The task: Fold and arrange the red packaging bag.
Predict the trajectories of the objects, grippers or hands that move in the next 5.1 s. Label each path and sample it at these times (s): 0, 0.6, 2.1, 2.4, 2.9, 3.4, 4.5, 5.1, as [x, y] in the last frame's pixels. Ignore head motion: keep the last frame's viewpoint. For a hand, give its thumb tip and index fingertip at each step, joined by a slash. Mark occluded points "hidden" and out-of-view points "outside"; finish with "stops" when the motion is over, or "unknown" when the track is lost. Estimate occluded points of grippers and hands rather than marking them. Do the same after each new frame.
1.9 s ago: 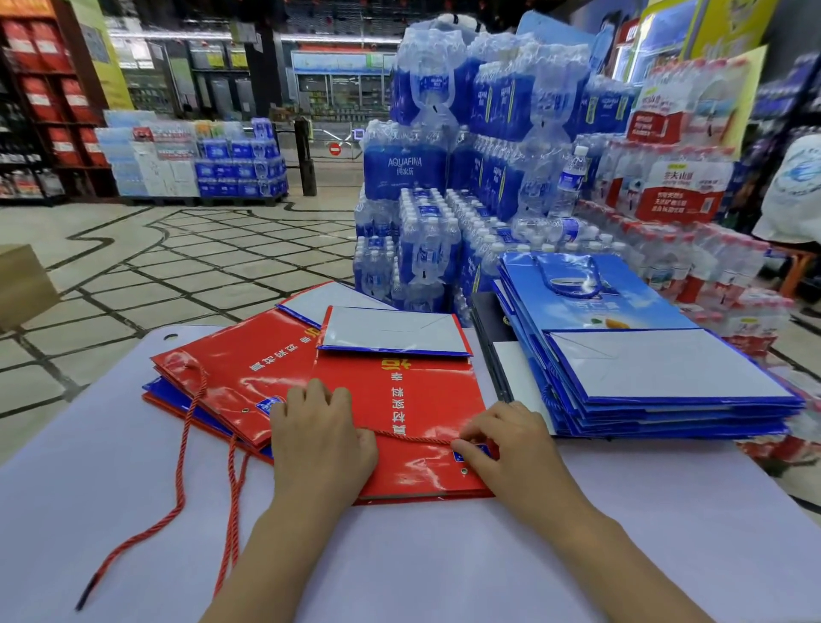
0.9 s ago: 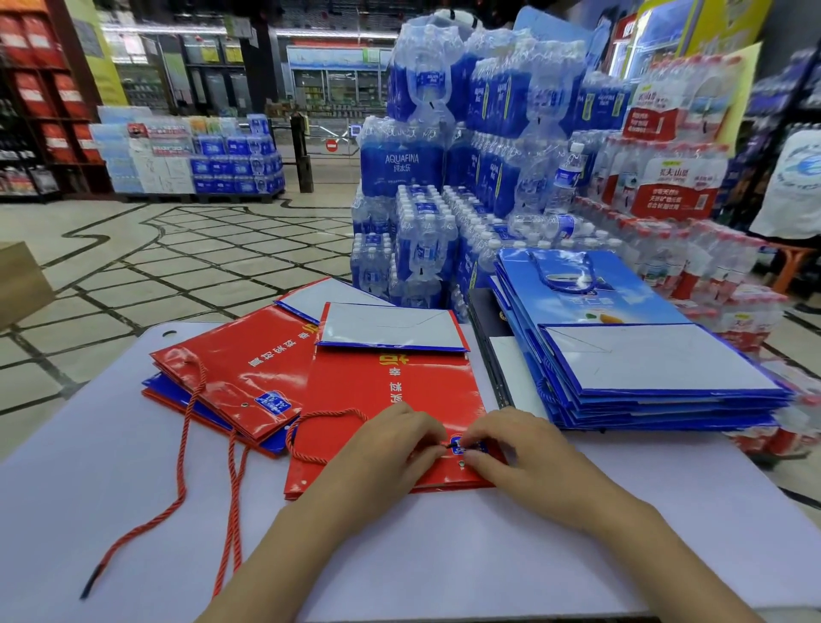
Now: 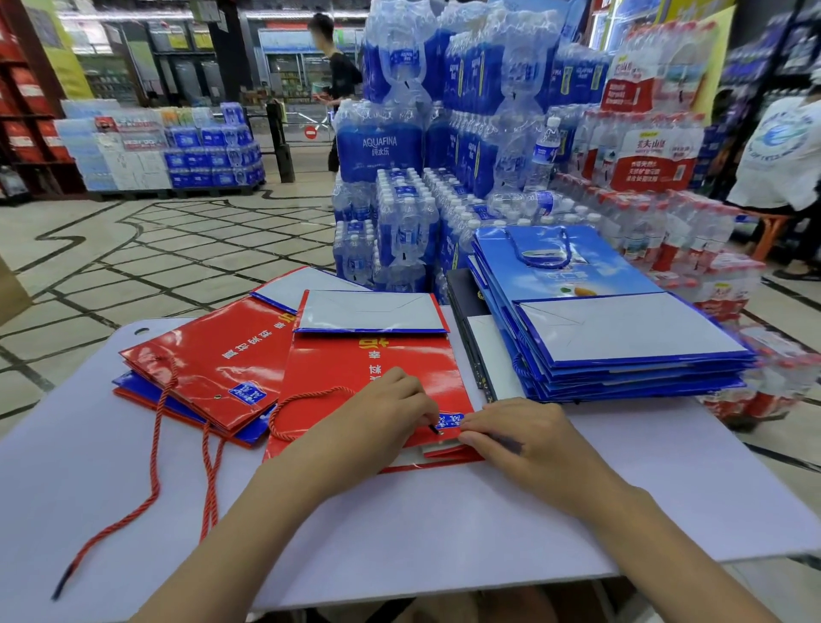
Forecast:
left hand: [419, 420]/[435, 419] [432, 411]/[439, 416] [435, 412]/[456, 401] [429, 410]/[456, 401] [443, 403]/[473, 389] [430, 403]/[456, 390] [449, 409]/[452, 409] [445, 376]/[412, 397]
right hand: [464, 432]/[457, 423] [463, 433]/[458, 424] [475, 398]/[487, 400] [460, 409]/[469, 424] [468, 407]/[480, 426] [473, 421]/[487, 437] [473, 406]/[475, 395] [479, 428]/[480, 428]

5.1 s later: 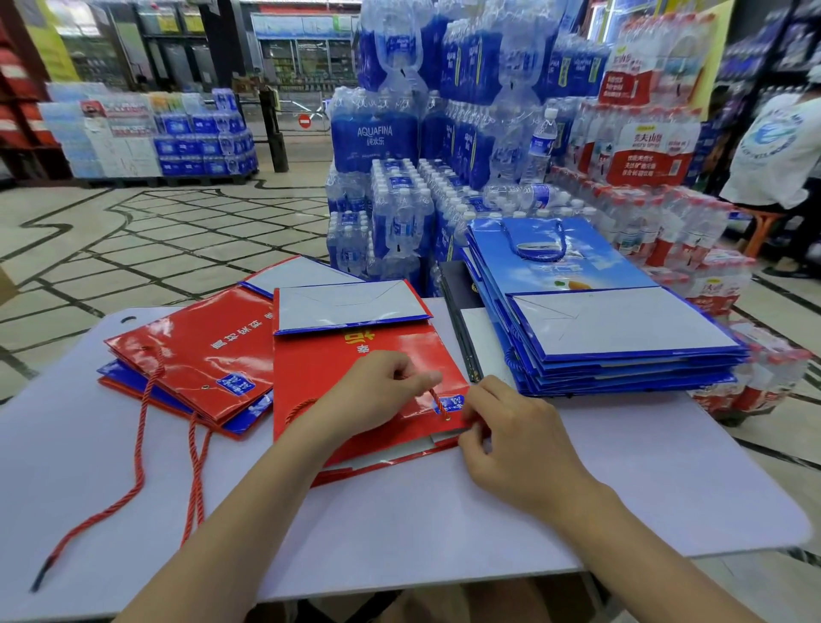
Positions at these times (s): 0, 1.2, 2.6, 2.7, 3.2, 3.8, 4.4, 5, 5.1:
red paper gift bag with rope handles: [363, 361] [371, 362] [473, 204] [520, 204] [573, 289] [579, 288] [588, 283] stops
red paper gift bag with rope handles: [235, 334] [235, 334] [235, 334] [235, 334] [235, 334] [235, 334] [257, 326] [193, 346] [168, 353]
red and blue paper gift bag: [214, 365] [214, 365] [214, 365] [214, 365] [214, 365] [214, 365] [240, 351] [176, 371] [149, 380]
left hand: [439, 369]/[405, 390] [338, 394]/[333, 386] [403, 235]/[401, 233] [451, 228]/[454, 232] [543, 295]/[511, 291] [521, 283]/[519, 296] [192, 312]/[151, 315] [105, 364]/[54, 386] [63, 380]/[31, 406]
right hand: [472, 422]/[473, 422] [440, 400]/[471, 392] [572, 213]/[578, 193] [622, 204]/[625, 189] [669, 306]/[670, 288] [723, 268]/[705, 265] [284, 340]/[317, 340] [216, 361]/[251, 333] [194, 367]/[230, 340]

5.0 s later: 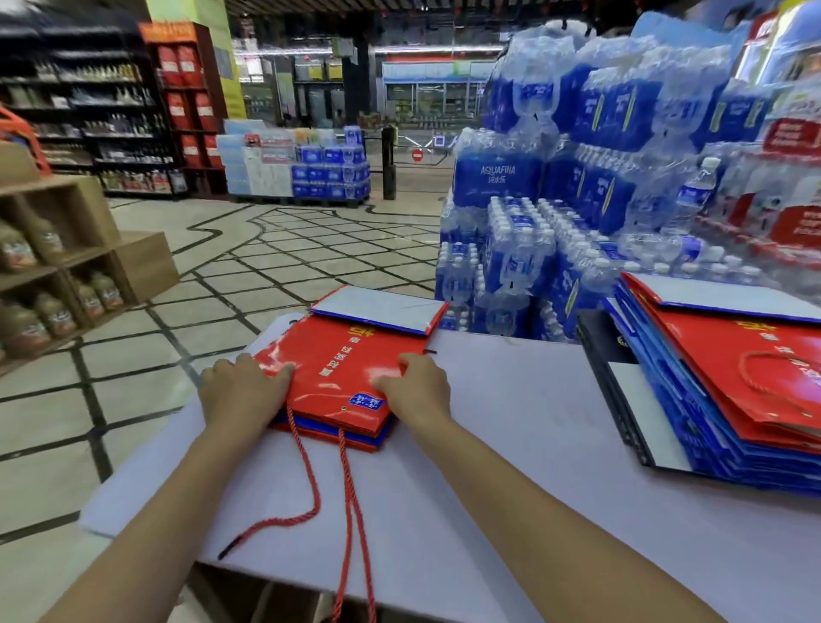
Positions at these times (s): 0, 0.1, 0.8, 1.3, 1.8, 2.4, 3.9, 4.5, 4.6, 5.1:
red paper gift bag with rope handles: [346, 355] [327, 358] [333, 344] [493, 370] [500, 387] stops
red and blue paper gift bag: [343, 376] [323, 380] [323, 360] stops
left hand: [287, 359]/[247, 370] [258, 368]/[231, 383] [260, 357]/[247, 345] [440, 385]/[425, 385] [455, 414]/[447, 409] [499, 416]/[494, 413] [501, 403]/[491, 396] [480, 393]/[507, 385] [518, 409]/[547, 397] [541, 405]/[549, 399]
right hand: [376, 373]/[401, 353] [357, 376]/[383, 355] [397, 343]/[396, 317] [532, 388]/[551, 359] [556, 409]/[572, 421] [567, 418]/[581, 440] [553, 418]/[548, 413] [565, 427]/[563, 392] [571, 431]/[565, 386] [564, 428]/[561, 419]

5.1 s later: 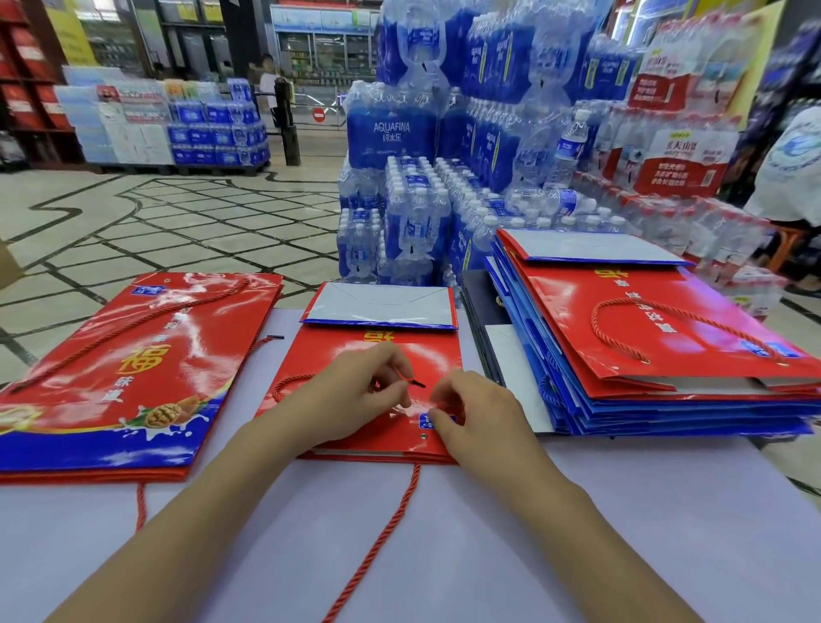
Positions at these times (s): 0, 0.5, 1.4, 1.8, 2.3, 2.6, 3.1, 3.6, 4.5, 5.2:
red paper gift bag with rope handles: [376, 369] [376, 368] [373, 357] [371, 356] [372, 357] [372, 357] [359, 355] [363, 352] [351, 240] [352, 316]
left hand: [408, 384]/[415, 377] [411, 410]/[420, 412] [412, 392]/[437, 375] [418, 394]/[440, 385] [410, 384]/[431, 378] [417, 390]/[432, 382] [393, 374]/[401, 374] [417, 430]/[418, 385] [332, 277]/[338, 279] [287, 279]/[268, 269]
right hand: [433, 405]/[430, 396] [431, 445]/[432, 424] [446, 382]/[464, 387] [440, 388]/[446, 412] [442, 396]/[441, 403] [446, 388]/[453, 380] [429, 415]/[436, 416] [462, 385]/[465, 377] [370, 369]/[377, 392] [427, 330]/[435, 321]

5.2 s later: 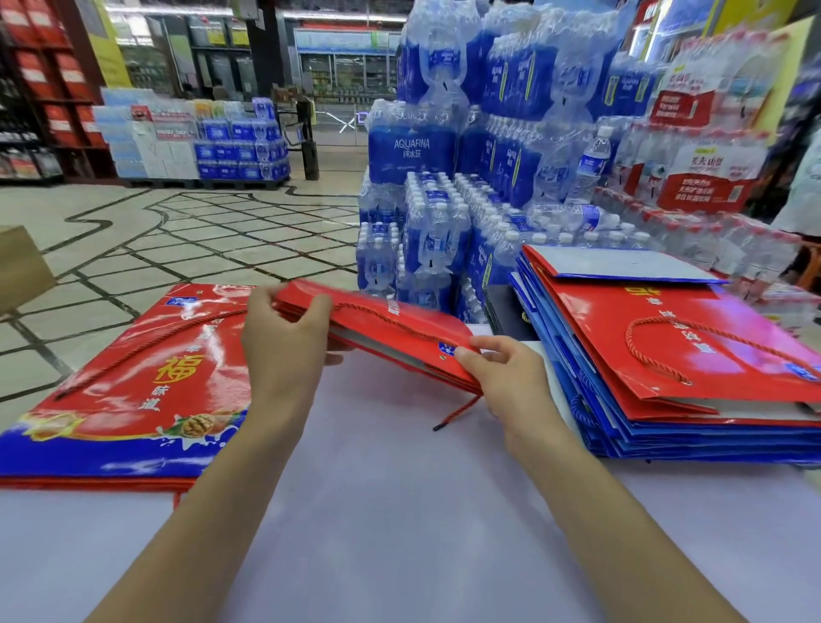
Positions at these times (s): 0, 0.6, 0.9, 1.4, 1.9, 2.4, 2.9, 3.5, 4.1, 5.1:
red paper gift bag with rope handles: [382, 331] [395, 350] [390, 352] stops
left hand: [322, 294]/[303, 284] [337, 358]/[308, 368] [421, 392]/[408, 388] [371, 356]/[355, 364] [308, 373]/[303, 351] [401, 386]/[394, 386] [399, 396]/[396, 394] [424, 393]/[425, 392] [417, 398]/[421, 395] [428, 397]/[437, 398]
right hand: [456, 346]/[463, 337] [475, 382]/[458, 376] [466, 383]/[462, 385] [456, 377]/[464, 385] [449, 389]/[445, 388] [452, 394]/[447, 394] [445, 388]/[442, 391] [432, 390]/[428, 399] [431, 444]/[430, 413] [437, 412]/[440, 417]

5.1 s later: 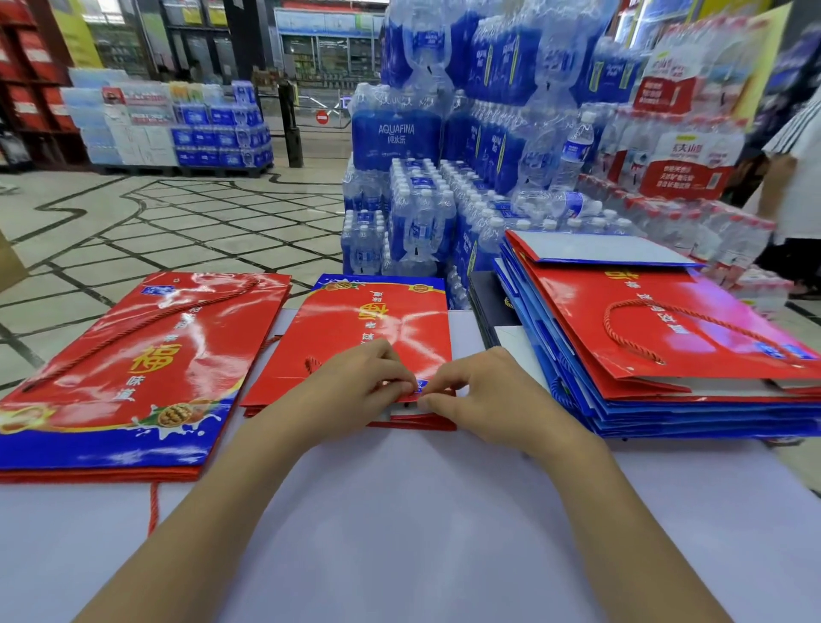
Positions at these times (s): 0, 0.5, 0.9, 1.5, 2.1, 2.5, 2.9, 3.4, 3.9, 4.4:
red paper gift bag with rope handles: [368, 340] [371, 332] [370, 333] [371, 334] [368, 332] [368, 334] [366, 345] [378, 354] [378, 354] [372, 348]
left hand: [410, 382]/[419, 383] [396, 365]/[421, 354] [401, 370]/[420, 356] [408, 371]/[424, 362] [399, 361]/[401, 349] [400, 372]/[376, 373] [397, 350]/[376, 358] [345, 315]/[347, 307] [385, 369]/[386, 355] [379, 361]/[379, 350]
right hand: [419, 397]/[422, 402] [427, 359]/[441, 363] [425, 360]/[431, 373] [427, 369]/[433, 378] [434, 355]/[446, 359] [423, 362]/[443, 367] [397, 399]/[422, 406] [440, 385]/[460, 398] [453, 362]/[465, 347] [446, 373]/[423, 353]

